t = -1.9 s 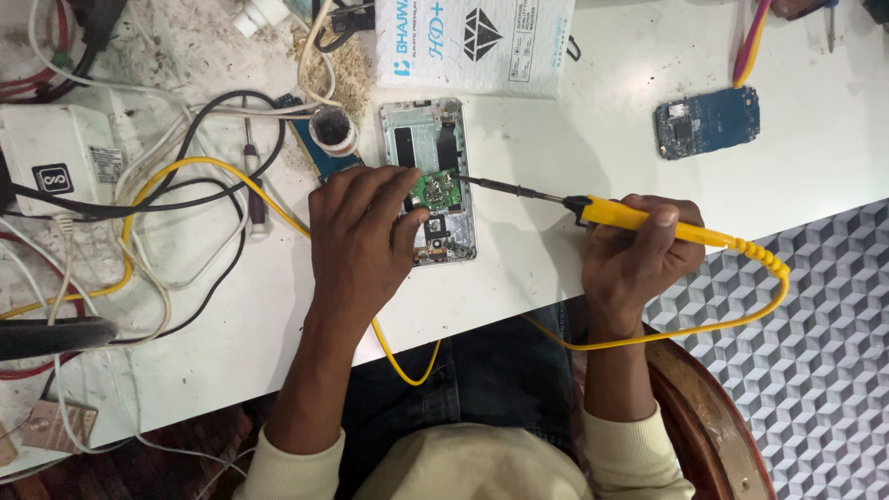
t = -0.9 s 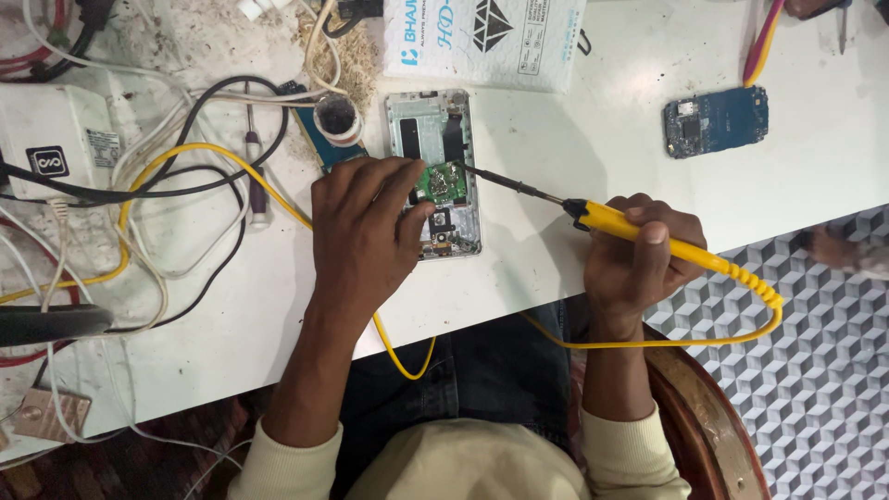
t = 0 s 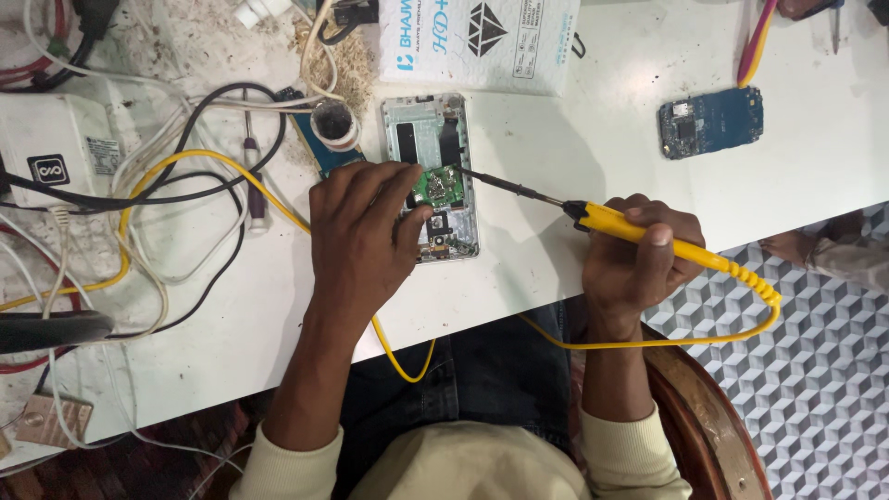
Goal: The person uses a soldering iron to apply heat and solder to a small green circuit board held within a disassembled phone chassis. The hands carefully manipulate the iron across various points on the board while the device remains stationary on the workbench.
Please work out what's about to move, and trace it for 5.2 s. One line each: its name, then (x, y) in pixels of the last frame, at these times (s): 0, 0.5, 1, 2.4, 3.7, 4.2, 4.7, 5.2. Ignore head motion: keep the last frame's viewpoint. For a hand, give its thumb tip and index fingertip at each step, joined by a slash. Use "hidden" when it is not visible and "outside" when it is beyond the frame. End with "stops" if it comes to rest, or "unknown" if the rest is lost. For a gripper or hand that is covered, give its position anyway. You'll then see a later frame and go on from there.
yellow soldering iron: (607, 221) (605, 221) (605, 218) (592, 221) (598, 223) (608, 217) (611, 213) (620, 206)
right hand: (660, 227)/(644, 225) (664, 225)/(644, 223) (671, 223)/(640, 222) (653, 230)/(632, 220) (651, 219)/(631, 222) (663, 220)/(640, 219) (672, 210)/(637, 212) (688, 196)/(643, 204)

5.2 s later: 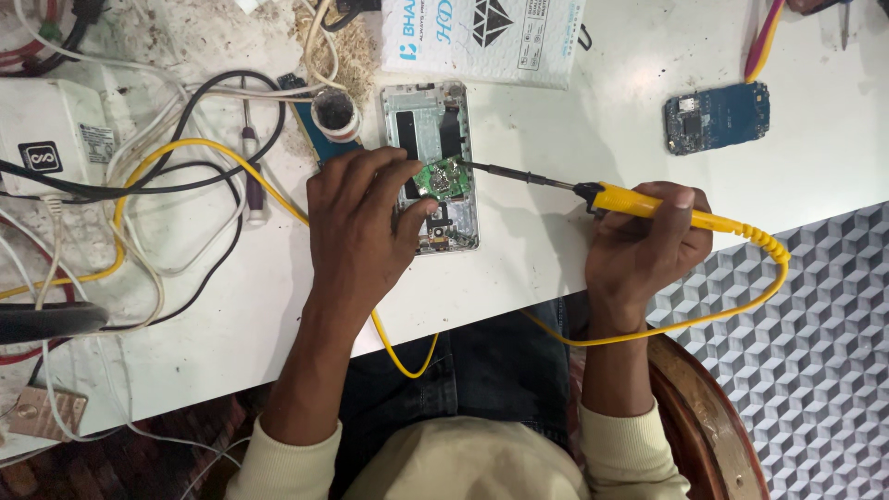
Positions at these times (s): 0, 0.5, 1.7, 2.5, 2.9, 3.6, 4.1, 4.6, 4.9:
yellow soldering iron: (621, 201) (619, 208) (605, 209) (608, 203) (619, 203) (618, 201) (618, 200) (620, 201) (609, 209)
right hand: (690, 192)/(644, 199) (686, 202)/(641, 205) (664, 200)/(632, 206) (674, 185)/(634, 194) (689, 186)/(644, 199) (684, 190)/(642, 201) (685, 193)/(644, 197) (689, 195)/(644, 202) (674, 197)/(638, 207)

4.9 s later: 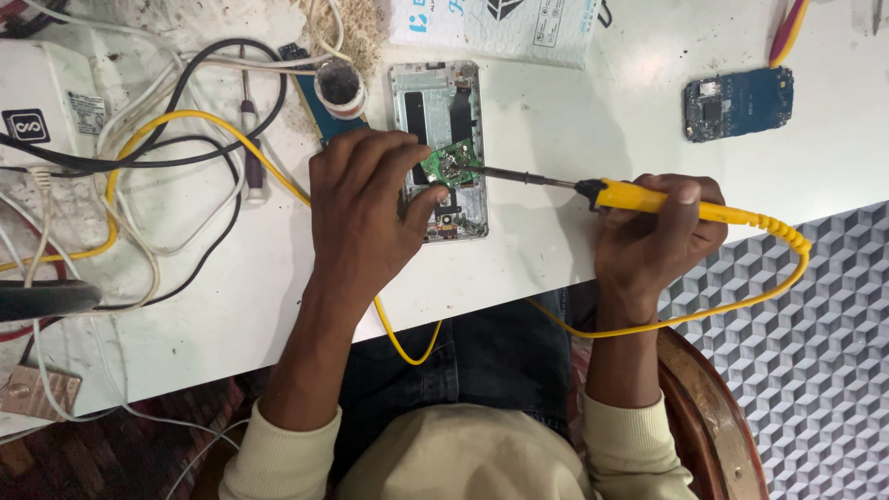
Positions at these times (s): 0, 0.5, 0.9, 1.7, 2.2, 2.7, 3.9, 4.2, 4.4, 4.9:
right hand: (694, 186)/(654, 195) (677, 186)/(644, 195) (681, 187)/(649, 193) (693, 189)/(655, 194) (687, 191)/(647, 197) (683, 188)/(646, 198) (672, 196)/(654, 197) (677, 196)/(654, 196) (651, 194)/(671, 189) (659, 195)/(654, 196)

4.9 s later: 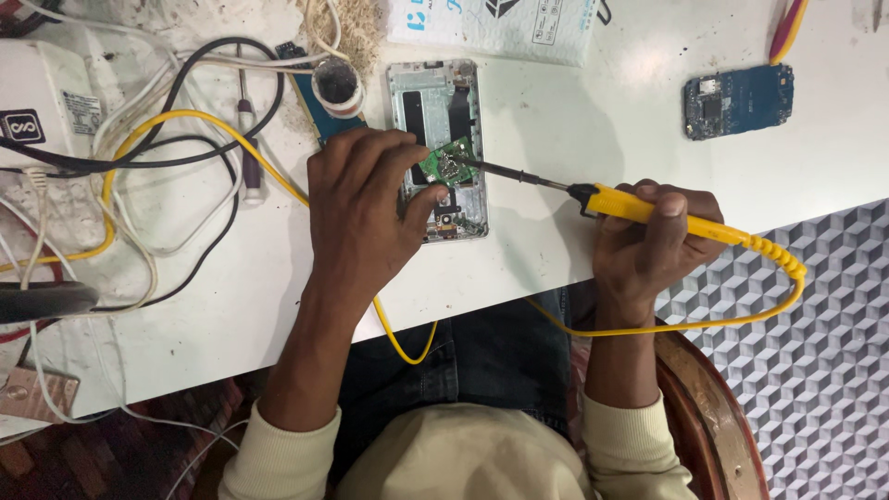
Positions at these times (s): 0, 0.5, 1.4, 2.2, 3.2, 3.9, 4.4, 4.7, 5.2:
right hand: (661, 195)/(655, 196) (679, 197)/(657, 197) (655, 198)/(648, 199) (653, 199)/(634, 198) (667, 191)/(645, 196) (661, 187)/(637, 195) (655, 193)/(631, 198) (658, 190)/(634, 194) (658, 203)/(632, 205)

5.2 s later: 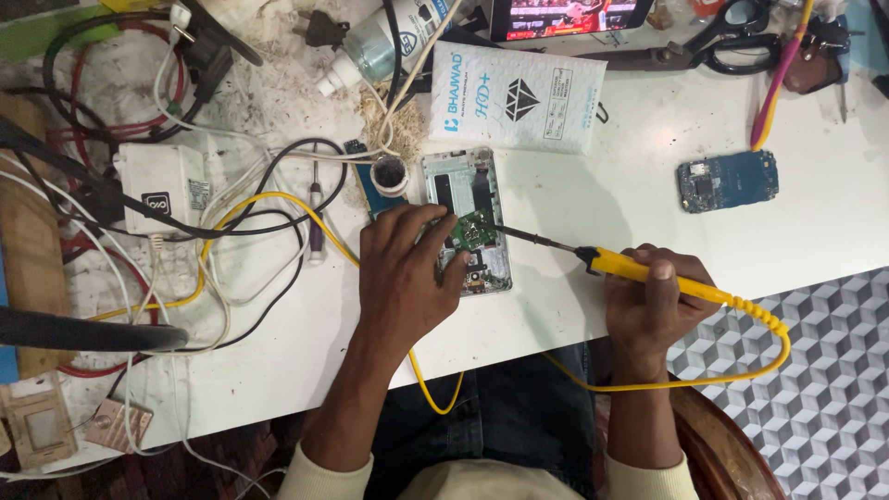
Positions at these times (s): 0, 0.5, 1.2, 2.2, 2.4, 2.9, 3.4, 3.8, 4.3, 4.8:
right hand: (664, 261)/(643, 264) (654, 260)/(636, 263) (662, 265)/(644, 266) (680, 265)/(663, 273) (670, 270)/(654, 277) (665, 262)/(647, 270) (676, 265)/(659, 271) stops

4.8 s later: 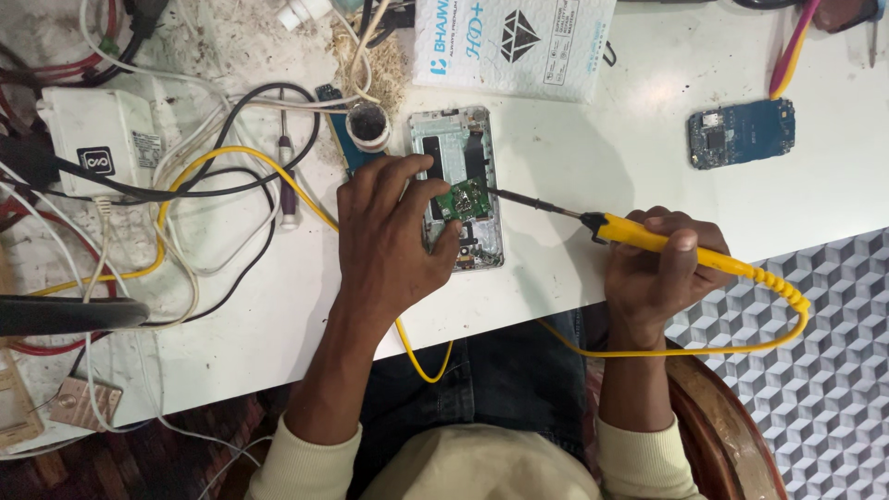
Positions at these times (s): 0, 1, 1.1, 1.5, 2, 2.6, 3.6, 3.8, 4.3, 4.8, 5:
right hand: (688, 233)/(660, 238) (690, 233)/(661, 236) (688, 233)/(661, 234) (694, 234)/(659, 234) (692, 227)/(662, 230) (700, 225)/(668, 233) (705, 230)/(662, 235) stops

